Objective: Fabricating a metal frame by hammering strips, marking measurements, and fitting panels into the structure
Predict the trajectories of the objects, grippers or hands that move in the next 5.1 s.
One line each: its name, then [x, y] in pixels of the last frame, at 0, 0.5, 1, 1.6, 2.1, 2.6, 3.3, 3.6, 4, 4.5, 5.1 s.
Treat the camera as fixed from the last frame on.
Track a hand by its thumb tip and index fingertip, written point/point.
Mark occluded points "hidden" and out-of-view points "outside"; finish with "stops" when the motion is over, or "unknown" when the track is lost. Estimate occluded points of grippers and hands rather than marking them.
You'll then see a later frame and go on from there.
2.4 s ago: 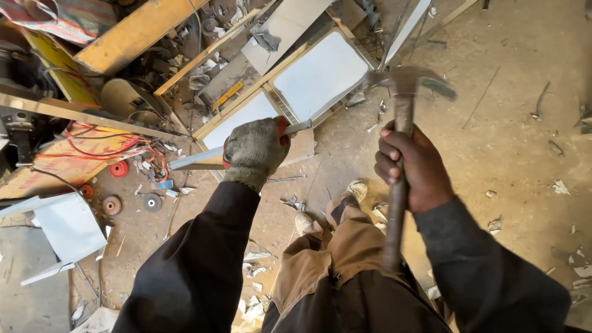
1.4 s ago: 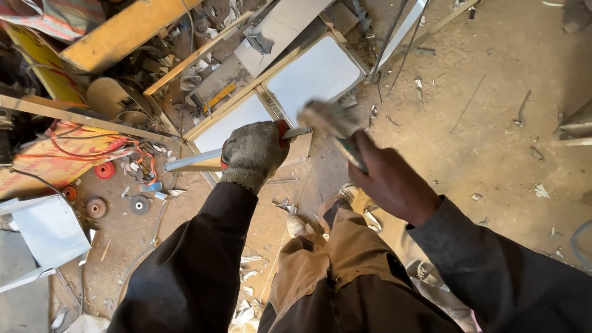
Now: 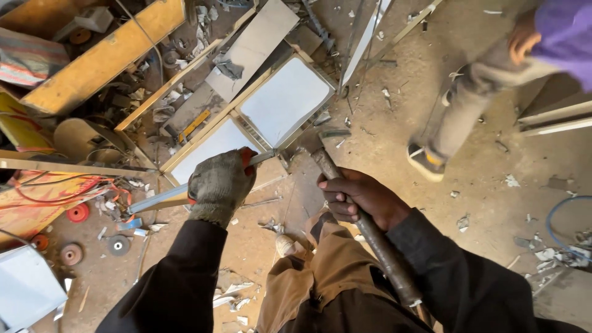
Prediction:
claw hammer with metal handle: [347, 196] [358, 164] [320, 180] [354, 195] [337, 201] [313, 233] [271, 231] [267, 227] [252, 228] stops
long white rectangular panel: [211, 187] [211, 187] [213, 196] [210, 187] [171, 266] [214, 275] [211, 280] [200, 273] [199, 269] stops
left hand: [253, 170]/[250, 160] [254, 167]/[252, 158] [260, 173]/[255, 165] [277, 167]/[275, 165] [186, 267]/[178, 240] [258, 255]/[247, 262] [237, 270]/[237, 271] [219, 252]/[222, 256] [215, 251]/[215, 250] stops
right hand: [322, 188]/[322, 184] [334, 170]/[333, 161] [315, 198]/[318, 182] [333, 193]/[332, 186] [323, 200]/[322, 196] [307, 237]/[308, 238] [265, 237]/[266, 232] [262, 232]/[263, 228] [248, 234]/[245, 225] [255, 230]/[253, 224] [255, 233]/[253, 227]

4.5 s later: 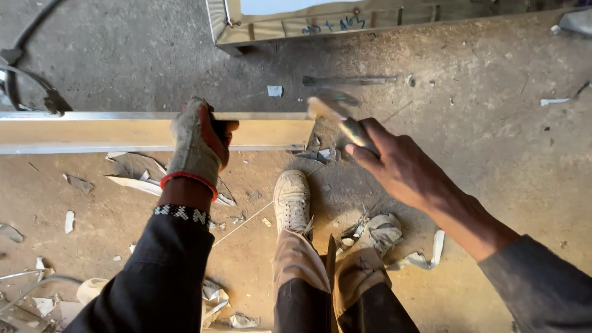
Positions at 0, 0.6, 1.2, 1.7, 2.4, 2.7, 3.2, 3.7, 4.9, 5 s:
claw hammer with metal handle: [364, 143] [352, 141] [389, 143] [349, 200] [339, 205] [337, 204] [346, 165] [334, 162] [357, 212] [490, 215]
long white rectangular panel: [139, 132] [135, 135] [143, 127] [139, 131] [138, 135] [135, 135] [129, 134] [121, 138] [115, 144] [72, 161]
left hand: [205, 118]/[205, 115] [206, 120]/[205, 116] [211, 110]/[210, 112] [195, 105]/[197, 110] [201, 108]/[191, 120] [195, 110]/[197, 112] [183, 107]/[183, 120] [177, 112]/[179, 121] [179, 139]/[179, 143] [155, 171]/[138, 170]
right hand: [355, 154]/[355, 132] [348, 161]/[351, 142] [363, 138]/[365, 128] [337, 167]/[329, 180] [327, 168]/[326, 179] [322, 171]/[327, 182] [325, 167]/[333, 169] [331, 172]/[333, 168] [330, 197]/[351, 205] [449, 214]/[458, 208]

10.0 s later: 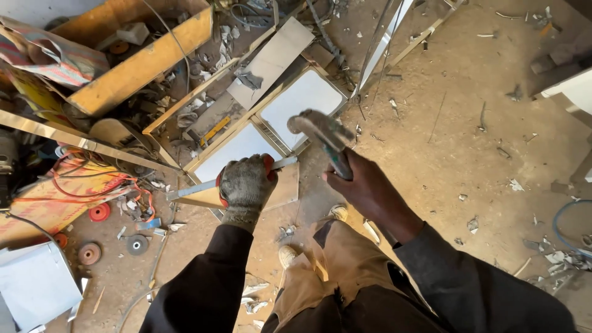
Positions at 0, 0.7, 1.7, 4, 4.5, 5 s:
claw hammer with metal handle: [340, 165] [378, 224] [393, 183] hidden hidden hidden
long white rectangular panel: [236, 189] [247, 201] [296, 189] [356, 166] outside outside
left hand: [273, 172]/[265, 172] [284, 182]/[276, 174] [319, 158]/[312, 169] unknown
right hand: [323, 178]/[329, 171] [372, 222]/[370, 206] [401, 196]/[394, 190] [497, 136]/[485, 131] outside outside

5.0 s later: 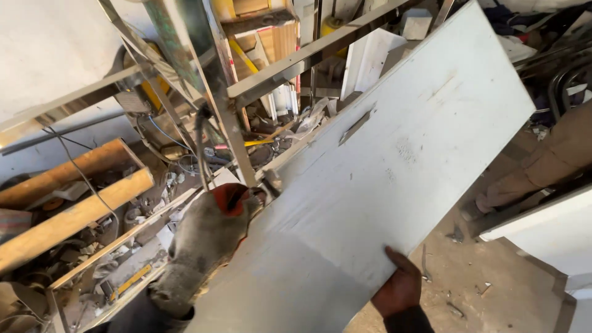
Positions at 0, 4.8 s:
long white rectangular panel: [356, 190] [345, 87]
left hand: [254, 198]/[256, 200] [248, 137]/[205, 119]

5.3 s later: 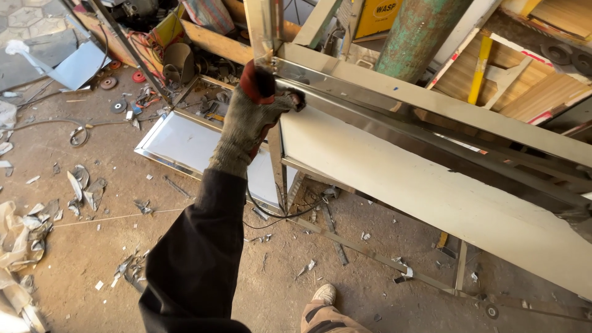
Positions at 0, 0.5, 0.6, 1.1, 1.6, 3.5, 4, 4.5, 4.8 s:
long white rectangular panel: [453, 205] [531, 226] [568, 250] outside outside outside outside outside outside
left hand: [295, 99]/[280, 61] outside outside outside outside unknown

